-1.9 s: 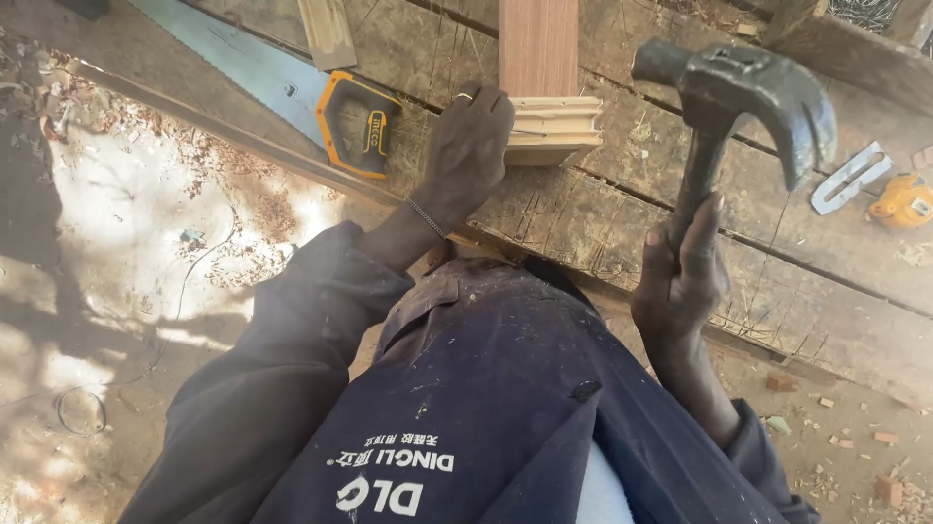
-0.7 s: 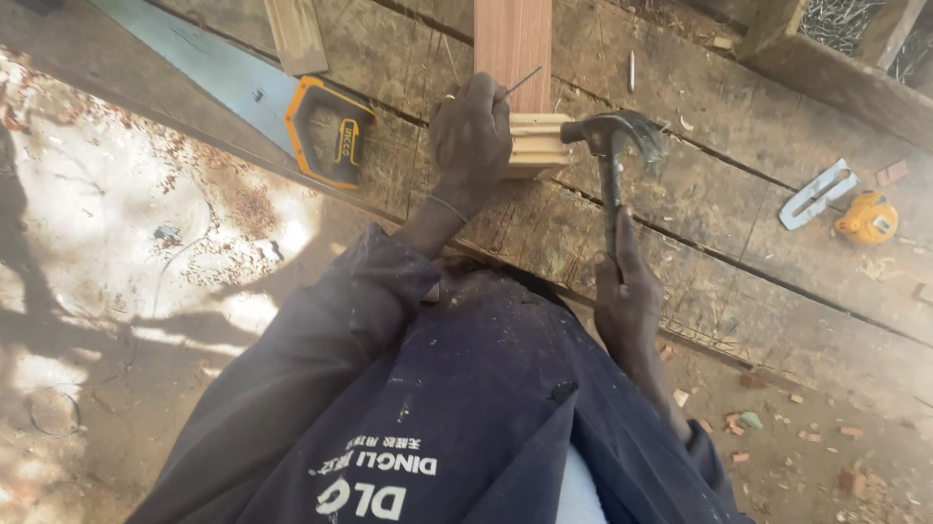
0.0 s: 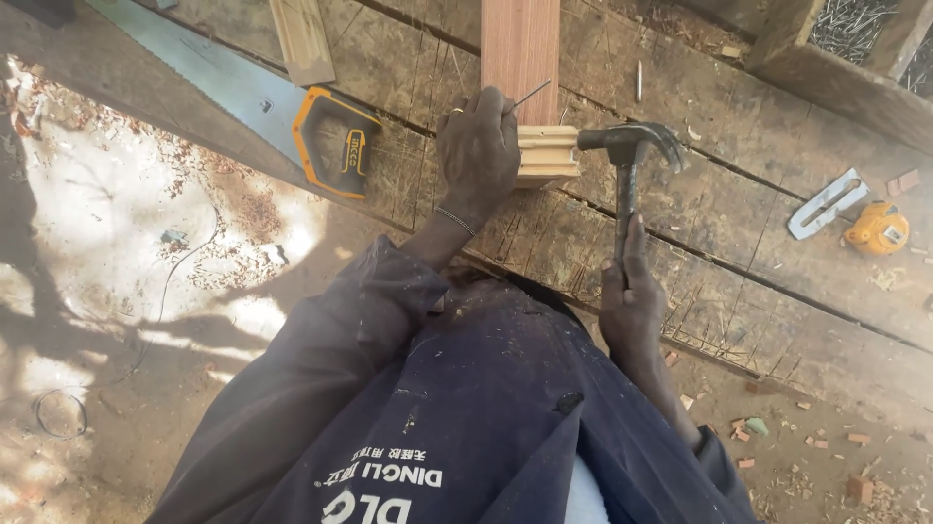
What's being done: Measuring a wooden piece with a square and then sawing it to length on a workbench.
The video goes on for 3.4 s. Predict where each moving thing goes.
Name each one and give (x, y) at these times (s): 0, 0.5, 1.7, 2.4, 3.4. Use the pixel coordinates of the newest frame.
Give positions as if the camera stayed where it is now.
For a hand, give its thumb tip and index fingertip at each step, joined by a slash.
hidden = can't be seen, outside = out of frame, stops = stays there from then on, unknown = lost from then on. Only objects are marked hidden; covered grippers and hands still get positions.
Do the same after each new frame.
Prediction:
claw hammer: (625, 211) (645, 186) (650, 158) (666, 144) (650, 127)
left hand: (504, 109)/(507, 121) (508, 106)/(506, 116) (508, 107)/(507, 119) (504, 107)/(505, 119) (536, 121)/(532, 132)
right hand: (611, 264)/(644, 215) (632, 246)/(663, 190) (634, 217)/(665, 166) (687, 176)/(668, 131) (655, 184)/(668, 122)

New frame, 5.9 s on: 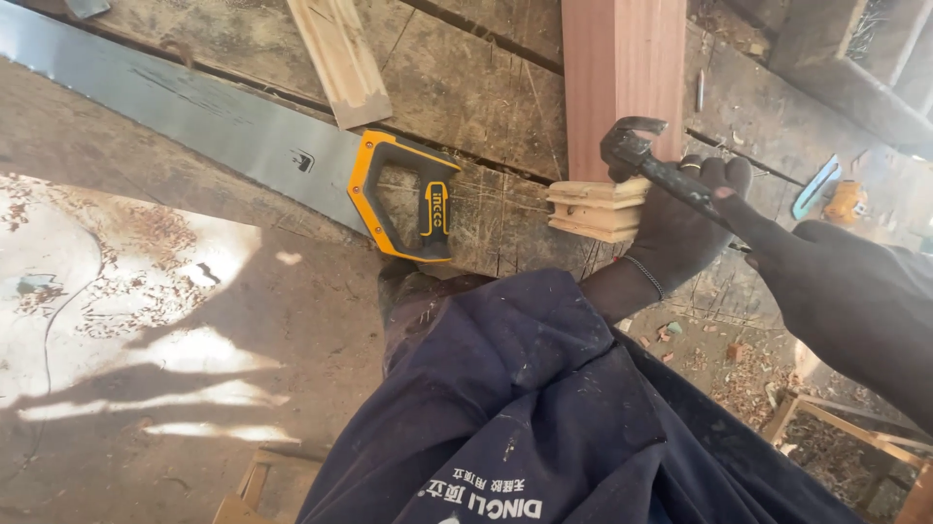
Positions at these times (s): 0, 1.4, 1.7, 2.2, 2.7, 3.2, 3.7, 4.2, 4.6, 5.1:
claw hammer: hidden (686, 319) (689, 330) (676, 338) (681, 318) (752, 282) (729, 234) (756, 218) stops
long steel nail: hidden hidden hidden (744, 172) (745, 169) (739, 158) hidden hidden hidden (868, 158)
reddish wooden post with moulded trim: (624, 87) (619, 105) (617, 107) (621, 109) (620, 103) (619, 54) outside outside outside outside
left hand: (731, 193)/(730, 195) (732, 177)/(725, 178) (731, 175)/(725, 178) (732, 180)/(726, 179) (738, 182)/(727, 182) (722, 174)/(715, 179) (764, 197)/(754, 200) (796, 179)/(798, 135) (717, 110)/(655, 18) (698, 122)/(659, 29)

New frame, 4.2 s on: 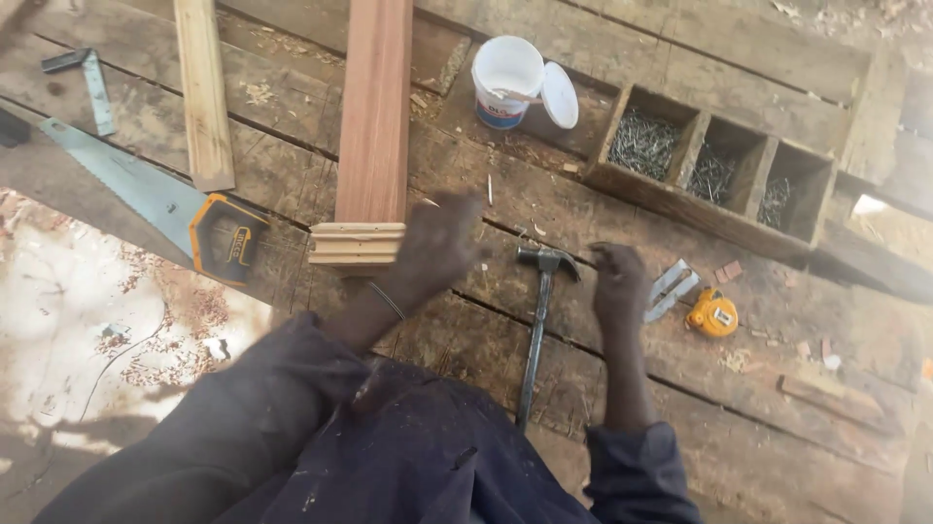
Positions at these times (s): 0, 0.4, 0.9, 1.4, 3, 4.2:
reddish wooden post with moulded trim: (375, 124) (375, 124) (350, 4) (350, 4) (394, 11) (387, 98)
pale wooden moulding strip: (203, 87) (203, 87) (203, 87) (203, 87) (203, 87) (169, 23)
left hand: (498, 250)/(481, 210) (424, 193)/(356, 132) (397, 198)/(346, 135) (389, 197)/(339, 131) (418, 154)/(419, 153) (256, 124)/(192, 110)
right hand: (596, 256)/(588, 250) (613, 237)/(630, 223) (413, 241)/(400, 256) (405, 232)/(396, 237) (460, 220)/(482, 243) (395, 204)/(402, 204)

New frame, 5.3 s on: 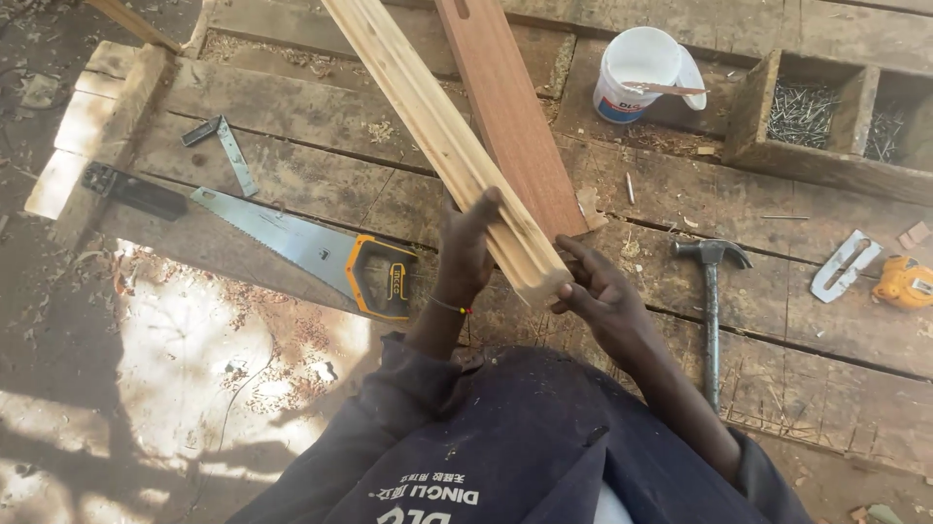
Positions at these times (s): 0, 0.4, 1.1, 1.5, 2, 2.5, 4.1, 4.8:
pale wooden moulding strip: (430, 124) (430, 144) (402, 193) (383, 228) (407, 186) (433, 193) (405, 205) (405, 205)
metal try square: (230, 147) (230, 147) (230, 147) (230, 147) (230, 147) (230, 147) (227, 139) (596, 167)
short white pencil: (630, 186) (630, 186) (630, 186) (630, 186) (630, 186) hidden hidden (813, 144)
left hand: (503, 182)/(474, 164) (360, 118)/(404, 76) (375, 188)/(394, 176) (369, 206)/(378, 217) (369, 207)/(369, 191) (416, 219)/(417, 211) (254, 167)/(236, 162) (531, 193)/(529, 212)
right hand: (559, 287)/(560, 239) (606, 328)/(587, 292) (721, 245)/(672, 246) (708, 207)/(645, 215) (645, 192)/(649, 185) (634, 206)/(635, 220) (832, 289)/(827, 266) (706, 205)/(783, 148)

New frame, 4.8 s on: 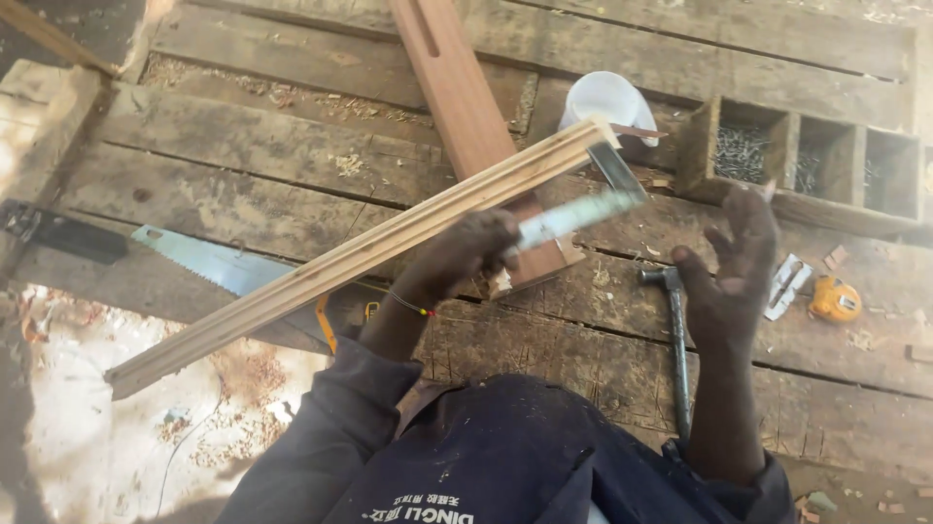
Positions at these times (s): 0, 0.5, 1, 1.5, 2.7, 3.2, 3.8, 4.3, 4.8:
pale wooden moulding strip: (372, 250) (372, 250) (373, 243) (373, 268) (393, 287) (389, 296) (383, 293) stops
metal try square: (583, 213) (667, 380) (854, 329) (812, 260) (627, 123) (632, 126) (633, 121) (628, 120) (624, 129)
short white pencil: (768, 192) (678, 309) (771, 330) hidden (644, 181) (660, 185) (630, 195) (617, 202) (607, 202)
left hand: (514, 232)/(512, 250) (579, 345)/(583, 353) (546, 183)/(564, 154) (564, 214)/(580, 193) (603, 210)/(599, 185) (596, 232)/(600, 195) (604, 211)/(602, 190) (603, 209)/(601, 187) (602, 204)/(595, 193)
right hand: (680, 245)/(743, 195) (668, 345)/(669, 331) (799, 369)/(789, 351) (793, 322)/(774, 295) (614, 218)/(626, 185) (671, 199)/(667, 177) (641, 207)/(637, 189) (632, 211)/(625, 194) (624, 210)/(611, 201)

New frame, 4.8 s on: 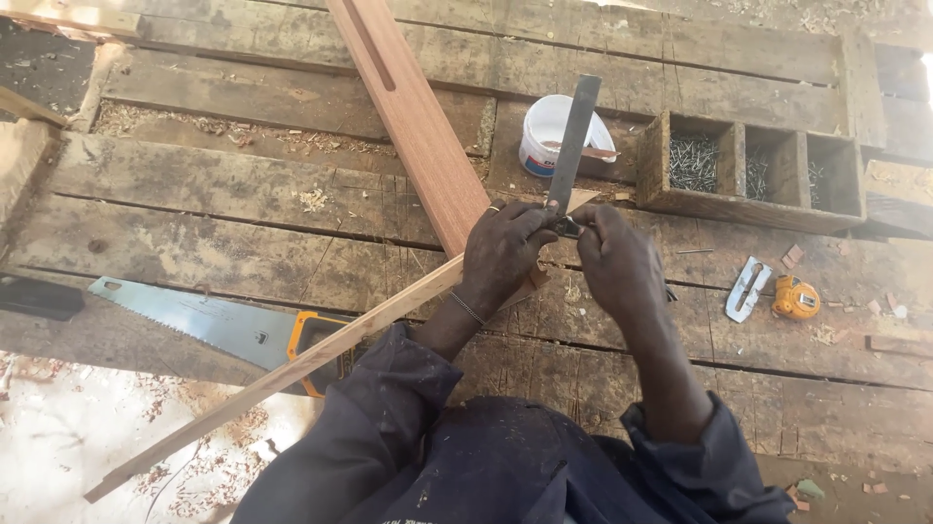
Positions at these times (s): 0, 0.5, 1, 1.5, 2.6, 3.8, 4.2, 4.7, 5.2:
pale wooden moulding strip: (347, 336) (344, 330) (442, 332) (499, 380) (492, 392) (502, 389) (460, 375) (349, 395) (312, 446)
metal try square: (569, 163) (621, 141) (625, 170) (533, 217) (541, 216) (527, 242) (683, 184) (559, 254) (532, 272)
short white pencil: (570, 221) (642, 178) (638, 219) hidden hidden (641, 248) (709, 223) (602, 255) hidden
left hand: (562, 228)/(555, 217) (545, 227)/(531, 188) (531, 199)/(518, 175) (568, 254)/(550, 245) (579, 236)/(557, 267) (564, 243)/(536, 280) (493, 249)/(472, 208) (308, 301)/(290, 271) (269, 358)/(248, 336)
right hand: (584, 232)/(571, 223) (606, 223)/(613, 198) (648, 254)/(648, 234) (592, 274)/(592, 253) (604, 272)/(601, 250) (665, 260)/(641, 244) (703, 244)/(700, 237) (582, 274)/(585, 264) (564, 285)/(563, 268)

